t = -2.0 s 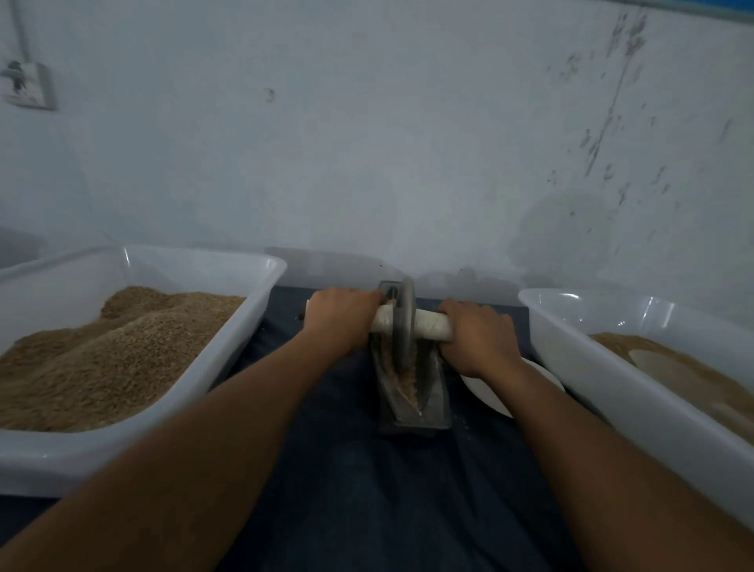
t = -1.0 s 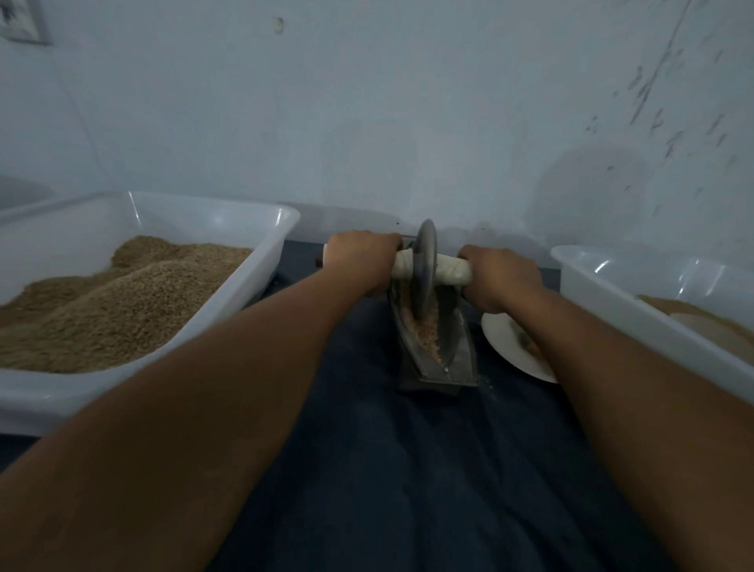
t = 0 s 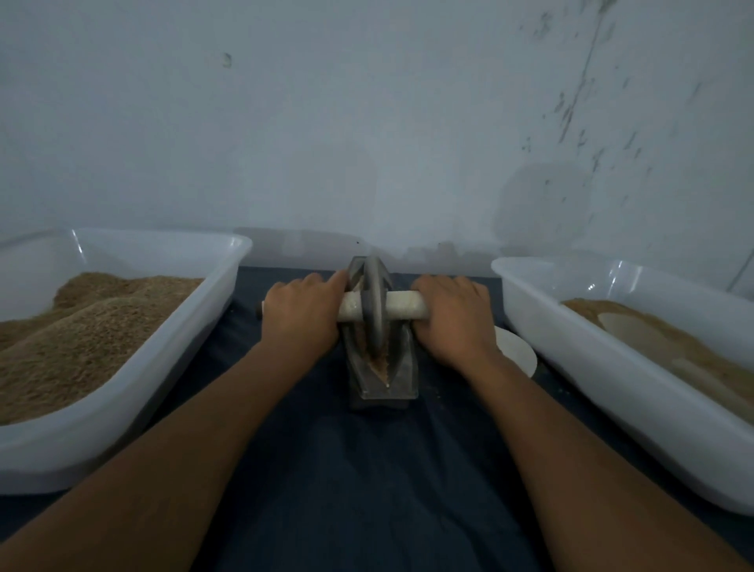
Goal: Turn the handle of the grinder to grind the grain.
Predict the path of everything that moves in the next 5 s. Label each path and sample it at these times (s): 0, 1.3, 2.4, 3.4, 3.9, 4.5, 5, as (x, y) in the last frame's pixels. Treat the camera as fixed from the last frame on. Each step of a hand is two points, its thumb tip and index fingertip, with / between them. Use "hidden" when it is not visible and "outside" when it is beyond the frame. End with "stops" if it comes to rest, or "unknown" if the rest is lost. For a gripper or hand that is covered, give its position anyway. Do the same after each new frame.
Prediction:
left hand: (333, 314)/(339, 284) (331, 319)/(331, 300) (332, 321)/(334, 302) (335, 319)/(335, 302) (335, 320)/(337, 298) (335, 295)/(345, 272) (334, 315)/(345, 278)

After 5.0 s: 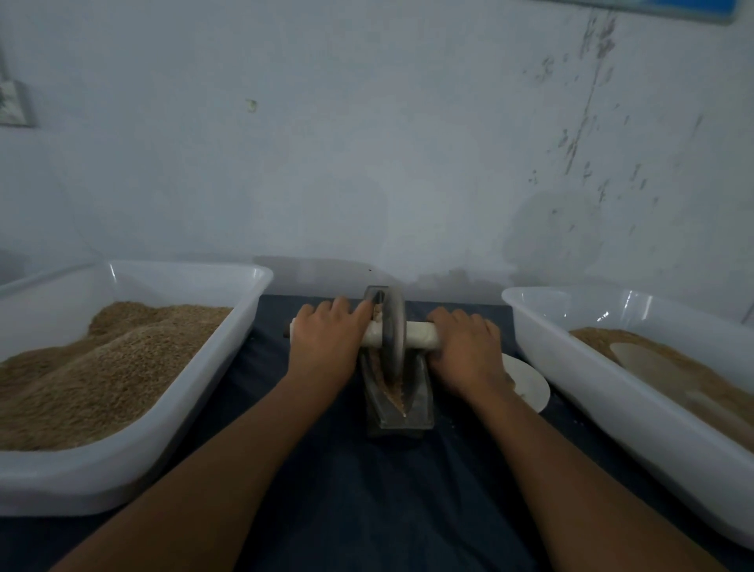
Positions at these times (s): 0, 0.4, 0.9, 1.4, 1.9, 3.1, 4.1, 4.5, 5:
metal grinding wheel with white handle: (395, 335) (396, 344) (396, 348) (397, 350) (396, 351) (390, 332) (392, 340) (399, 348) (402, 350)
left hand: (349, 344)/(361, 309) (347, 354)/(359, 322) (346, 360)/(351, 329) (345, 364)/(345, 333) (346, 361)/(343, 334) (346, 337)/(356, 308) (351, 360)/(356, 329) (351, 359)/(351, 328) (349, 350)/(346, 332)
right hand: (428, 344)/(430, 329) (432, 351)/(435, 341) (436, 356)/(433, 339) (435, 355)/(431, 340) (434, 355)/(428, 338) (428, 347)/(434, 327) (432, 352)/(431, 335) (435, 352)/(441, 348) (439, 360)/(451, 354)

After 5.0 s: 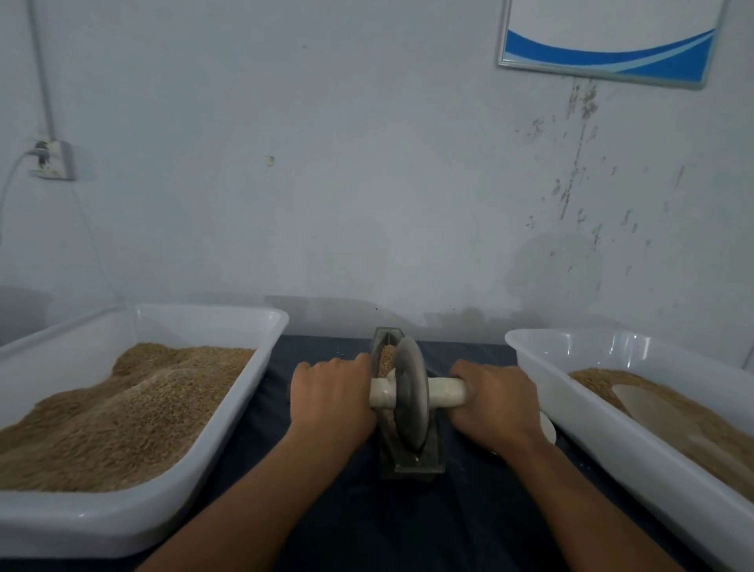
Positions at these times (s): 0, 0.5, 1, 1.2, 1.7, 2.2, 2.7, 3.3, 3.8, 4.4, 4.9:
metal grinding wheel with white handle: (412, 393) (411, 393) (400, 383) (403, 381) (403, 372) (400, 373) (403, 388) (401, 384) (398, 373) (402, 366) (400, 376)
left hand: (363, 393)/(360, 375) (362, 393)/(363, 376) (361, 399)/(362, 369) (368, 396)/(372, 347) (364, 382)/(370, 334) (369, 401)/(373, 352) (357, 400)/(356, 376) (360, 398)/(359, 371) (360, 383)/(369, 326) (366, 378)/(379, 329) (367, 399)/(372, 360)
right hand: (448, 402)/(459, 396) (441, 401)/(446, 391) (440, 393)/(445, 370) (441, 398)/(451, 371) (444, 392)/(443, 356) (443, 396)/(439, 355) (443, 402)/(449, 383) (446, 396)/(438, 370) (445, 380)/(452, 331) (442, 386)/(450, 333) (446, 395)/(443, 363)

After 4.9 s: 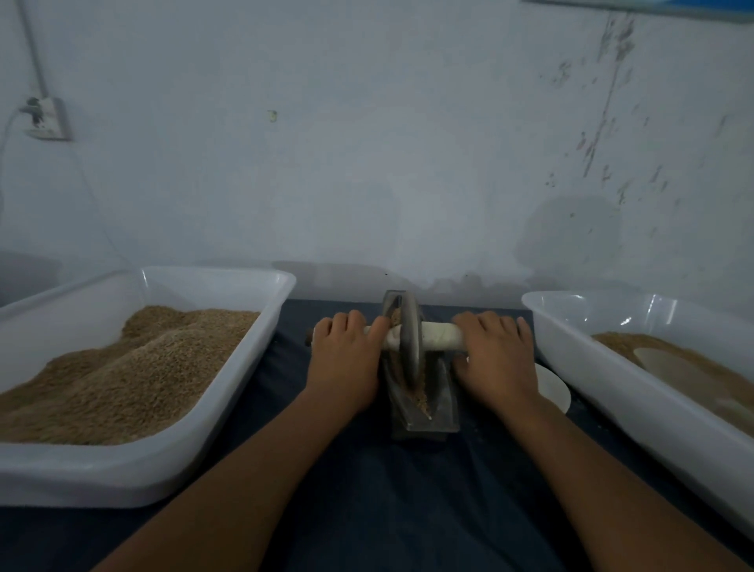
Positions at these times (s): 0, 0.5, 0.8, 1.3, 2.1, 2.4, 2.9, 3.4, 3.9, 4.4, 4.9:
metal grinding wheel with white handle: (411, 337) (417, 352) (418, 355) (412, 345) (409, 326) (408, 322) (411, 329) (419, 340) (423, 347) (418, 343) (414, 330)
left hand: (377, 361)/(383, 322) (370, 360)/(369, 343) (370, 359)/(366, 339) (371, 354)/(370, 334) (368, 332)/(374, 308) (369, 328)/(373, 305) (371, 339)/(377, 312) (370, 346)/(378, 316) (371, 350)/(375, 328) (369, 344)/(376, 324) (366, 330)/(378, 300)
right hand: (459, 357)/(455, 325) (472, 364)/(477, 354) (475, 365)/(480, 359) (464, 361)/(459, 335) (445, 338)/(451, 318) (444, 333)/(450, 315) (447, 340)/(455, 327) (456, 355)/(462, 344) (456, 375)/(462, 361) (453, 365)/(457, 350) (448, 354)/(445, 325)

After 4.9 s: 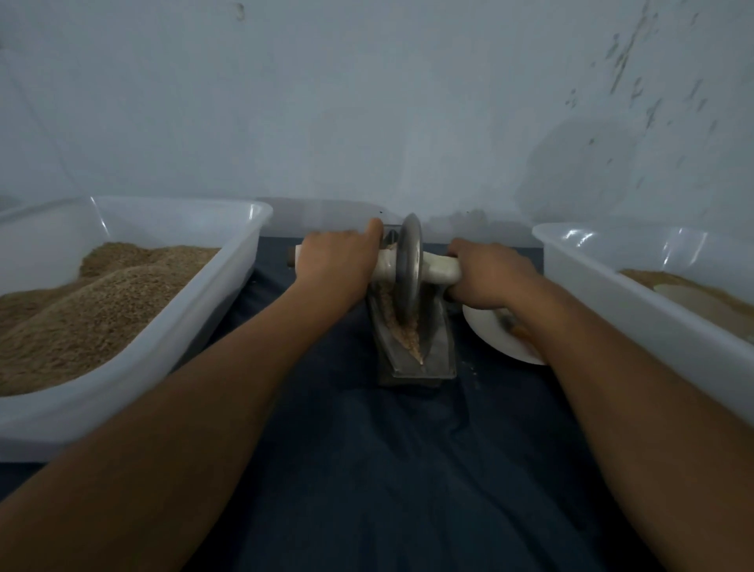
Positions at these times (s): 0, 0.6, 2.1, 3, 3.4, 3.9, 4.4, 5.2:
metal grinding wheel with white handle: (409, 265) (407, 254) (419, 283) (414, 268) (413, 257) (411, 255) (425, 280) (402, 253)
left hand: (353, 266)/(367, 231) (353, 250)/(364, 225) (361, 312)/(354, 287) (364, 288)/(368, 247) (352, 257)/(362, 228) (354, 278)/(359, 236) (364, 311)/(357, 269) (349, 264)/(357, 236)
right hand: (446, 293)/(444, 261) (447, 268)/(454, 245) (463, 322)/(470, 306) (447, 298)/(444, 266) (438, 271)/(448, 256) (439, 288)/(440, 256) (468, 327)/(470, 306) (434, 272)/(439, 245)

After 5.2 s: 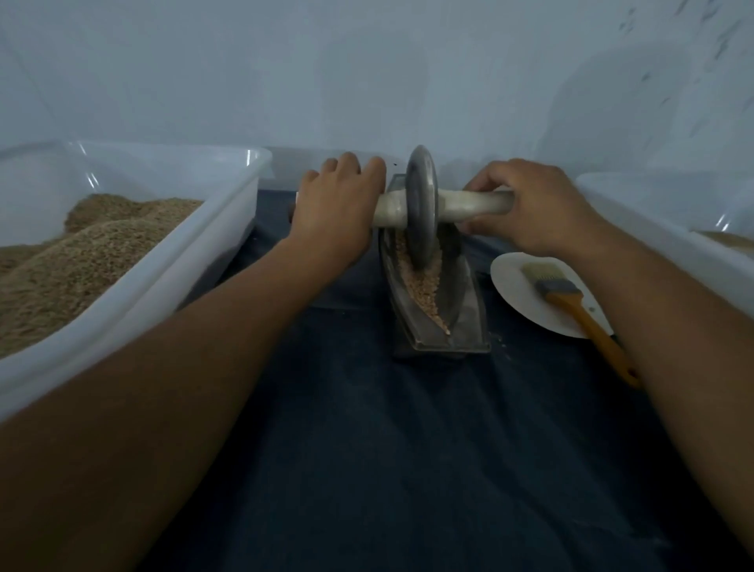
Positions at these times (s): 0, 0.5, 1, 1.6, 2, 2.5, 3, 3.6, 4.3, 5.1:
metal grinding wheel with white handle: (422, 206) (430, 210) (443, 240) (425, 207) (423, 199) (443, 239) (428, 219) (425, 200) (447, 238) (422, 198)
left hand: (360, 219)/(369, 186) (364, 224)/(370, 186) (373, 282)/(353, 260) (362, 215)/(364, 188) (364, 224)/(365, 189) (375, 274)/(362, 235) (371, 238)/(370, 204) (363, 222)/(357, 187) (367, 266)/(361, 225) (363, 208)/(363, 187)
right hand: (458, 228)/(465, 197) (470, 231)/(472, 215) (497, 276)/(503, 265) (470, 219)/(473, 194) (467, 204)/(467, 185) (501, 283)/(509, 243) (473, 229)/(480, 226) (463, 216)/(472, 203) (503, 280)/(505, 258) (471, 200)/(469, 183)

